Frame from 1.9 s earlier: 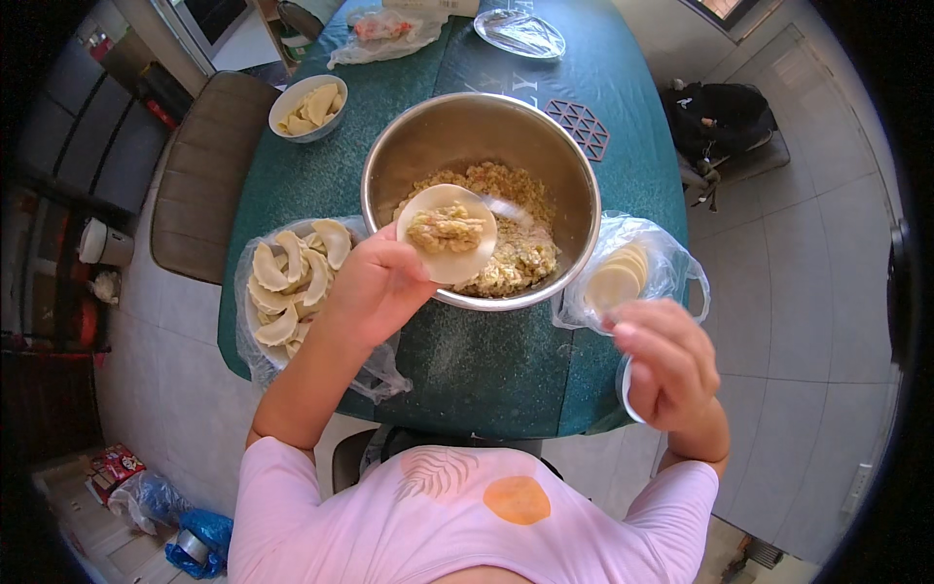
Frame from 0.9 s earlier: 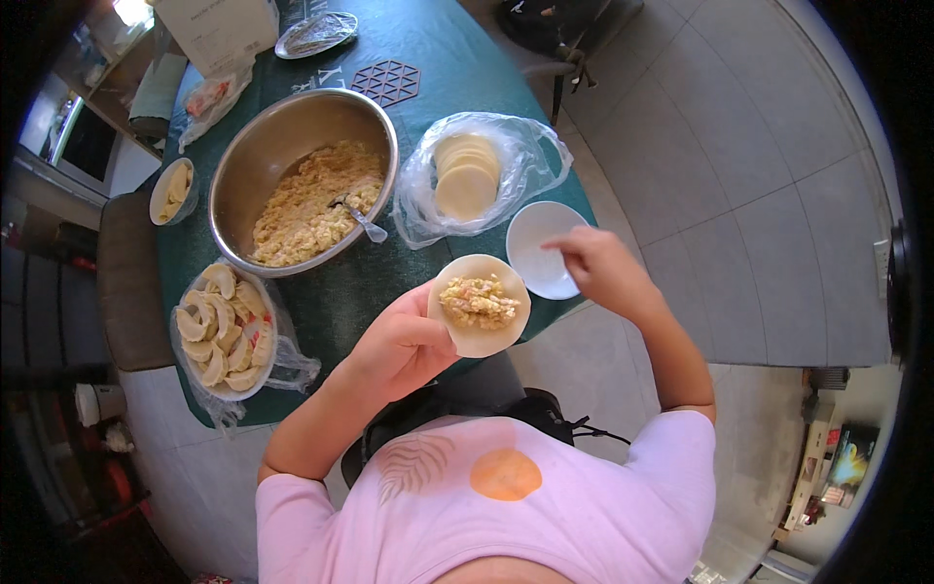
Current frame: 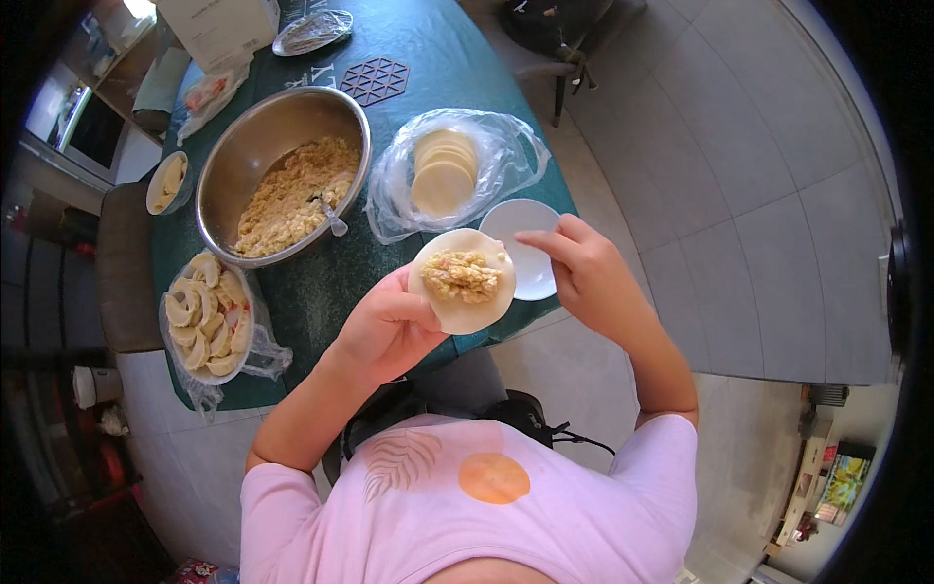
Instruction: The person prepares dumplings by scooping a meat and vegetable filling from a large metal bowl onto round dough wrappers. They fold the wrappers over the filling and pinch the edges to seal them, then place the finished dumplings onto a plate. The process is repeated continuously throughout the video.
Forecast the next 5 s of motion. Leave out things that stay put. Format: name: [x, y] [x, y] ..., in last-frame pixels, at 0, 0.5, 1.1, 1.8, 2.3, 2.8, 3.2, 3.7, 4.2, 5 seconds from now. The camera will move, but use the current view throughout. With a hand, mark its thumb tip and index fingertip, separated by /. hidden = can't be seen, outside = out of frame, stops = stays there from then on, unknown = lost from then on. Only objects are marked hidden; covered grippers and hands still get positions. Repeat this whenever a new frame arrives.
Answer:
round dumpling wrapper with filling: [463, 280] [457, 270] [464, 266] [498, 323] [460, 287] [438, 268] [451, 293] [445, 311] stops
left hand: [441, 323]/[475, 248] [435, 314]/[472, 239] [437, 311]/[479, 236] [455, 344]/[511, 292] [426, 323]/[474, 257] [416, 297]/[456, 235] [435, 307]/[460, 262] [464, 301]/[471, 285] [466, 298]/[469, 288] [467, 301]/[464, 291]
right hand: [557, 257]/[520, 242] [564, 257]/[536, 241] [561, 278]/[527, 264] [545, 278]/[480, 291] [567, 265]/[506, 266] [542, 267]/[503, 261] [508, 290]/[505, 279] [501, 302]/[491, 288] [503, 316]/[498, 300] [490, 312]/[494, 295]

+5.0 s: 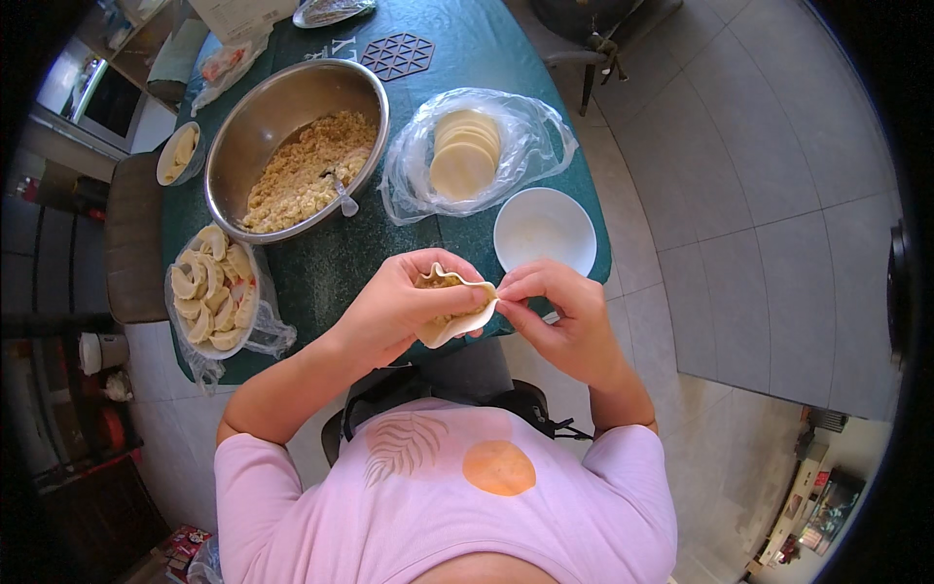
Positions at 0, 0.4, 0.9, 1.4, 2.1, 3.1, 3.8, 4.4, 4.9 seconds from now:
left hand: [480, 293]/[478, 282] [473, 296]/[474, 280] [472, 299]/[475, 291] [463, 292]/[465, 282] [464, 299]/[465, 285] [462, 305]/[465, 293] [453, 296]/[458, 276] [465, 288]/[470, 274] [464, 286]/[465, 279]
right hand: [503, 306]/[509, 290] [504, 303]/[504, 287] [492, 309]/[493, 292] [495, 308]/[498, 289] [496, 311]/[495, 287] [491, 313]/[490, 293] [494, 314]/[490, 291] [499, 299]/[499, 280] [494, 306]/[492, 288]

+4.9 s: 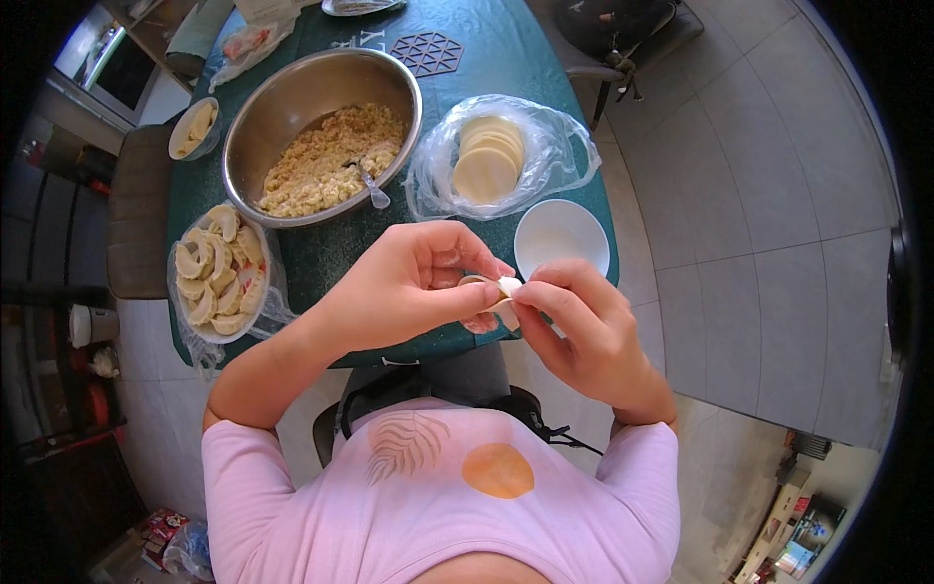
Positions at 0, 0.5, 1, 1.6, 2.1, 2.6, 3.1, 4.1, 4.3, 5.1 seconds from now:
round dumpling wrapper with filling: [493, 296] [495, 286] [482, 276] [487, 279] [485, 274] [486, 281] [493, 276] [486, 285] stops
left hand: [495, 288]/[495, 281] [491, 301]/[502, 258] [486, 293]/[497, 248] [487, 293]/[499, 246] [478, 289]/[485, 252] [479, 276]/[483, 263] [489, 291]/[502, 238] [479, 298]/[480, 258] stops
right hand: [520, 310]/[523, 292] [524, 295]/[527, 276] [507, 283]/[509, 260] [509, 286]/[516, 260] [508, 283]/[513, 268] [505, 291]/[505, 270] [511, 281]/[516, 263] [499, 279]/[500, 254] [501, 277]/[502, 255] [496, 287]/[498, 266]

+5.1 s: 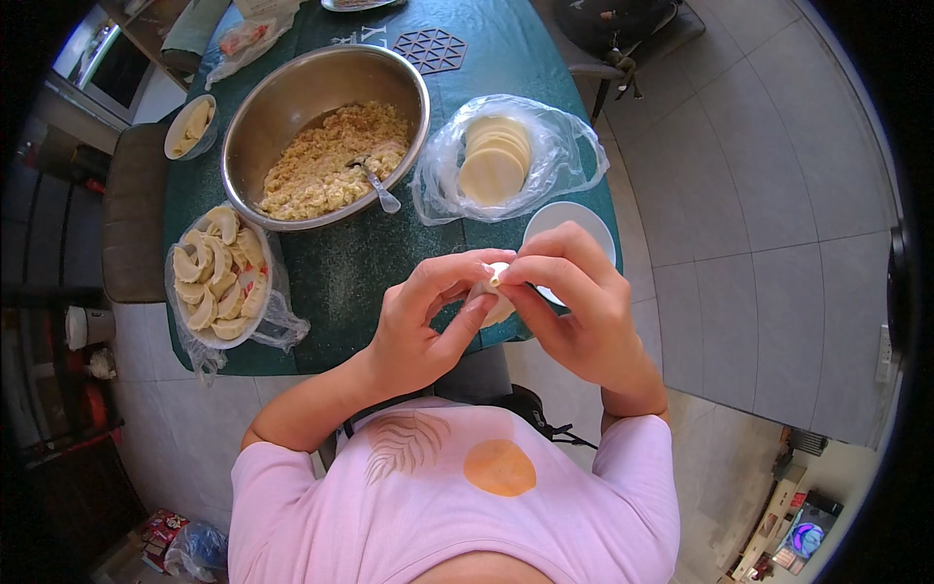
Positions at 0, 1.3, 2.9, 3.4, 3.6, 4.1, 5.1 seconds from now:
round dumpling wrapper with filling: [493, 292] [256, 321] [245, 271] stops
left hand: [488, 303]/[487, 268] [278, 332]/[254, 297] [216, 364]/[198, 348] [216, 367]/[201, 352] [217, 363]/[203, 349] [223, 345]/[211, 333] [306, 319]/[301, 307]
right hand: [510, 294]/[514, 274] [298, 333]/[279, 311] [250, 259]/[258, 248] [253, 249]/[261, 235] [254, 255]/[256, 232] [490, 161]/[485, 147] [494, 173]/[489, 163]

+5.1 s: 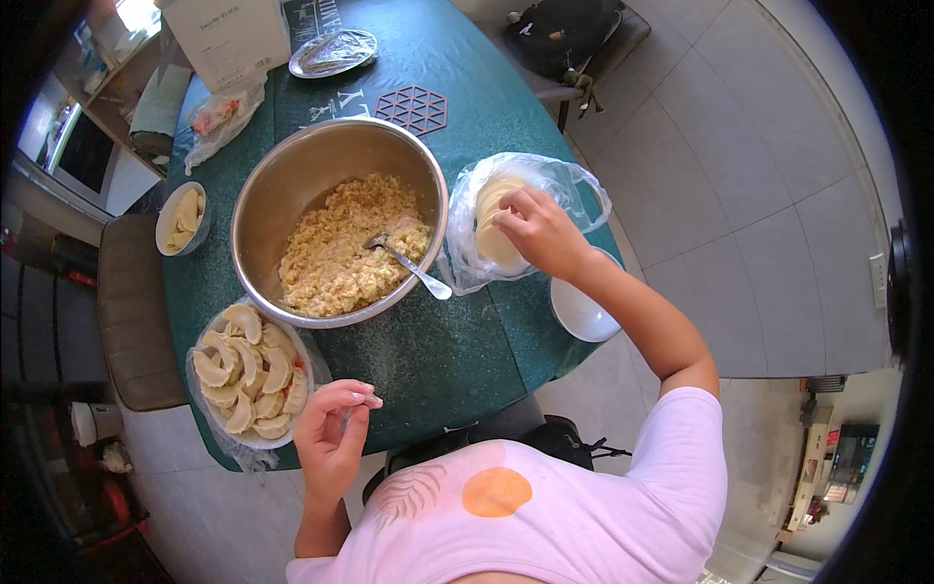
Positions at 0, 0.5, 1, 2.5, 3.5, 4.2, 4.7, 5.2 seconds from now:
metal spoon: [410, 266] [410, 266] [398, 268] [311, 283] [326, 299] [321, 299] [324, 304] [320, 284]
round dough wrapper: [501, 238] [482, 240] [424, 375] [382, 401] [388, 394] [389, 393] [387, 396] [382, 397]
left hand: [365, 408]/[360, 399] [376, 305]/[466, 306] [385, 367]/[408, 345] [366, 396]/[371, 376] [374, 386]/[382, 366] [378, 387]/[383, 364] [374, 388]/[381, 369] [370, 394]/[373, 372]
right hand: [504, 228]/[499, 221] [526, 255]/[515, 240] [468, 308]/[428, 291] [373, 308]/[345, 297] [416, 325]/[380, 306] [420, 330]/[380, 310] [433, 334]/[391, 313] [396, 300]/[369, 291]

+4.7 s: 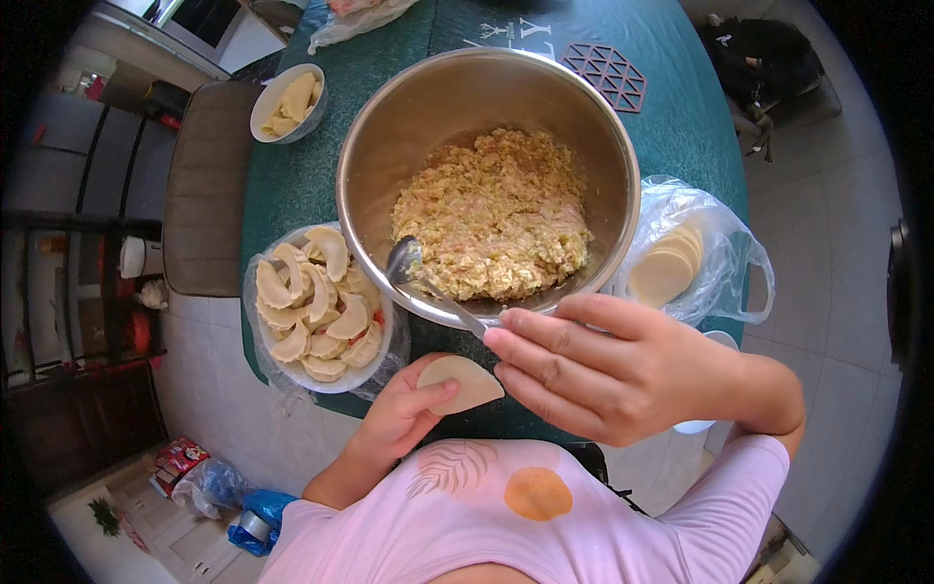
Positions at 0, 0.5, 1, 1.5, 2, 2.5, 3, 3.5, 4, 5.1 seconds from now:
metal spoon: [442, 298] [442, 261] [466, 209] [433, 175] [477, 246] [469, 265] [487, 250] [516, 220] [592, 136] [568, 361]
round dough wrapper: [460, 384] [452, 383] [451, 385] [451, 388] [450, 382] [450, 412] [422, 362] [404, 355] [430, 274] [481, 255]
left hand: [452, 381]/[467, 358] [445, 385]/[457, 358] [442, 386]/[452, 361] [440, 385]/[454, 359] [435, 377]/[457, 357] [433, 402]/[445, 377] [401, 359]/[421, 323] [372, 343]/[409, 314] [381, 256]/[422, 225] [424, 214]/[487, 194]
right hand: [557, 392]/[523, 352] [531, 327]/[504, 304] [510, 147]/[507, 166] [487, 162]/[471, 158] [564, 320]/[540, 297] [566, 294]/[540, 282] [573, 242]/[553, 231] [592, 167]/[575, 176] [721, 118]/[687, 112] [693, 489]/[679, 476]

